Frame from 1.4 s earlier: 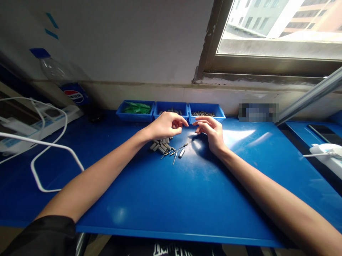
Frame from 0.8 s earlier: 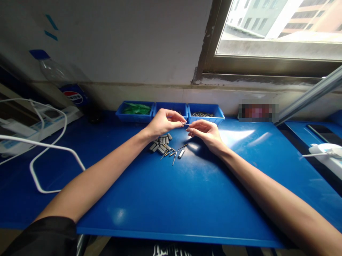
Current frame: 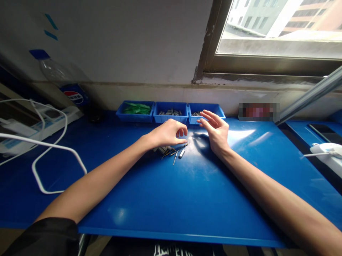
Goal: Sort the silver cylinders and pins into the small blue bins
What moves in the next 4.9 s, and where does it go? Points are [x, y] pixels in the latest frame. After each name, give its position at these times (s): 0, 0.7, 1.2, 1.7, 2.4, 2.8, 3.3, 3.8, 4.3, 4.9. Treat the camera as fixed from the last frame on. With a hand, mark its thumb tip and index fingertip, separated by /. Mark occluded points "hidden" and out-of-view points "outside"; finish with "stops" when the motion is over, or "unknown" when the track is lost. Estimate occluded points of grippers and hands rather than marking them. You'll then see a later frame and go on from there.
thin metal pin: [183, 146] [186, 146] hidden hidden [189, 126] hidden hidden hidden hidden hidden
silver cylinder: [182, 154] [182, 154] [182, 154] [182, 154] [182, 154] [182, 154] [179, 143] [183, 130] [178, 115] hidden
left hand: [187, 142]/[186, 138] [184, 146]/[187, 148] [181, 139]/[186, 140] [185, 129]/[190, 128] [192, 129]/[186, 126] [175, 148]/[182, 147] [178, 145]/[184, 145] [183, 133]/[186, 131] [180, 117]/[180, 113] [176, 149]/[184, 149]
right hand: [201, 119]/[202, 112] [199, 121]/[199, 117] [199, 121]/[198, 118] [199, 122]/[197, 119] [192, 128]/[191, 125] [201, 121]/[202, 111] [200, 123]/[199, 116] [197, 125]/[194, 122] stops

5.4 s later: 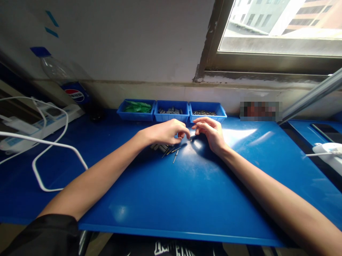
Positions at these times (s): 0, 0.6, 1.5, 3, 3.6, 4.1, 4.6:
thin metal pin: [175, 156] [175, 156] [175, 157] [189, 125] hidden hidden hidden
thin metal pin: [175, 152] [175, 152] [175, 152] [175, 152] [175, 152] [176, 150] [186, 134]
left hand: [179, 138]/[189, 142] [186, 123]/[189, 119] [179, 153]/[183, 148] [190, 127]/[184, 125] [178, 147]/[180, 151] [171, 149]/[178, 151] [185, 135]/[186, 135]
right hand: [197, 123]/[194, 123] [190, 128]/[189, 123] [205, 119]/[204, 112] [193, 126]/[192, 123] [202, 120]/[202, 114] [203, 121]/[201, 115] [200, 122]/[199, 118]

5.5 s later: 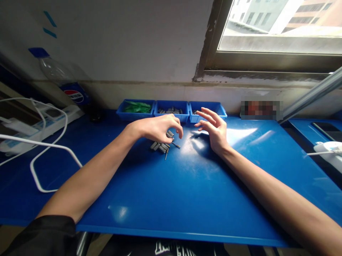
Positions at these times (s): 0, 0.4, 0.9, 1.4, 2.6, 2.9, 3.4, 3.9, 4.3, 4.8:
thin metal pin: [176, 145] [176, 145] [180, 143] [184, 137] hidden hidden hidden hidden hidden hidden
thin metal pin: [167, 153] [167, 153] [167, 153] [167, 153] [167, 153] [170, 166] hidden hidden hidden hidden
left hand: [171, 140]/[180, 140] [167, 150]/[176, 148] [179, 144]/[179, 143] [182, 137]/[190, 137] [185, 135]/[185, 135] [172, 171]/[192, 148] [179, 149]/[180, 136] [175, 146]/[177, 140] [176, 140]/[180, 141] [179, 135]/[187, 135]
right hand: [200, 121]/[201, 109] [200, 121]/[200, 112] [201, 122]/[200, 114] [201, 121]/[199, 115] [203, 120]/[200, 112] [202, 121]/[199, 114] [202, 120]/[199, 116] stops

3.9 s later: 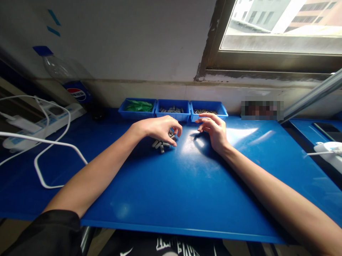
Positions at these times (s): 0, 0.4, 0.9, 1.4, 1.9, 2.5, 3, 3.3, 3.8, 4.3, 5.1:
left hand: [176, 145]/[178, 139] [177, 139]/[181, 140] [180, 134]/[188, 134] [193, 123]/[188, 124] [191, 127]/[188, 125] [172, 141]/[183, 140] [175, 137]/[183, 138] [177, 137]/[181, 137] [171, 140]/[177, 141] [171, 139]/[178, 140] [179, 126]/[185, 125]
right hand: [202, 120]/[199, 117] [202, 121]/[199, 116] [202, 121]/[199, 117] [194, 126]/[193, 121] [196, 123]/[196, 120] [200, 118]/[202, 114] [199, 119]/[201, 115] [199, 120]/[200, 116] [200, 121]/[200, 116] [201, 121]/[200, 117] [196, 124]/[195, 122]

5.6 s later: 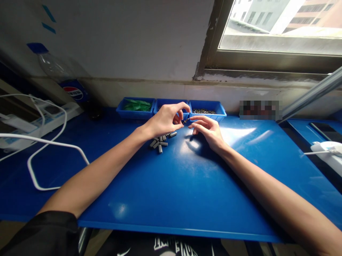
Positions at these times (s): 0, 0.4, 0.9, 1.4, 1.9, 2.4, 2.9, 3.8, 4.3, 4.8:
thin metal pin: [186, 122] [184, 126] [202, 109] hidden hidden hidden hidden hidden hidden hidden
silver cylinder: [173, 134] [173, 134] [173, 134] [173, 134] [173, 134] [176, 134] [185, 132] hidden hidden hidden
pile of silver cylinders: [159, 142] [159, 142] [159, 142] [159, 142] [160, 139] [166, 138] [172, 134] stops
left hand: [184, 126]/[190, 115] [180, 127]/[189, 120] [175, 129]/[175, 124] [162, 133]/[167, 129] [161, 145]/[167, 127] [168, 149]/[173, 133] [177, 147]/[177, 130] [180, 111]/[177, 109] [163, 134]/[174, 131] [157, 134]/[169, 133]
right hand: [192, 125]/[190, 120] [187, 130]/[187, 126] [200, 117]/[203, 109] [193, 122]/[193, 120] [188, 129]/[185, 123] [179, 136]/[177, 135] [186, 135]/[187, 134] [196, 122]/[192, 127] [195, 122]/[192, 127] [194, 124]/[191, 129]

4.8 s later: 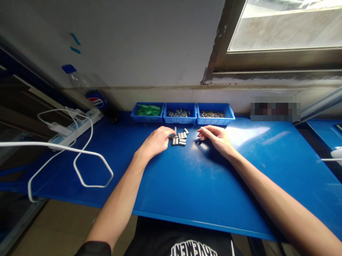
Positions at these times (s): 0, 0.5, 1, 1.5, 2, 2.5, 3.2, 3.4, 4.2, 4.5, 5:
silver cylinder: hidden hidden [186, 131] [188, 117] hidden hidden hidden hidden hidden hidden hidden
silver cylinder: hidden hidden hidden hidden hidden hidden hidden hidden hidden [183, 128] [181, 110]
left hand: [167, 137]/[177, 135] [172, 131]/[177, 128] [191, 135]/[186, 131] [171, 131]/[178, 128] [174, 129]/[179, 125] [184, 131]/[188, 130] [183, 130]/[189, 127] [184, 126]/[189, 127] [172, 130]/[174, 131] [182, 129]/[184, 129] [184, 110]/[182, 107]
right hand: [201, 129]/[198, 133] [190, 126]/[189, 130] [189, 133]/[187, 130] [191, 121]/[191, 117] [189, 134]/[187, 132] [191, 132]/[189, 131] [194, 130]/[192, 129] [194, 129]/[192, 129] [191, 127]/[189, 126] [192, 129]/[191, 126] [190, 131]/[187, 127]

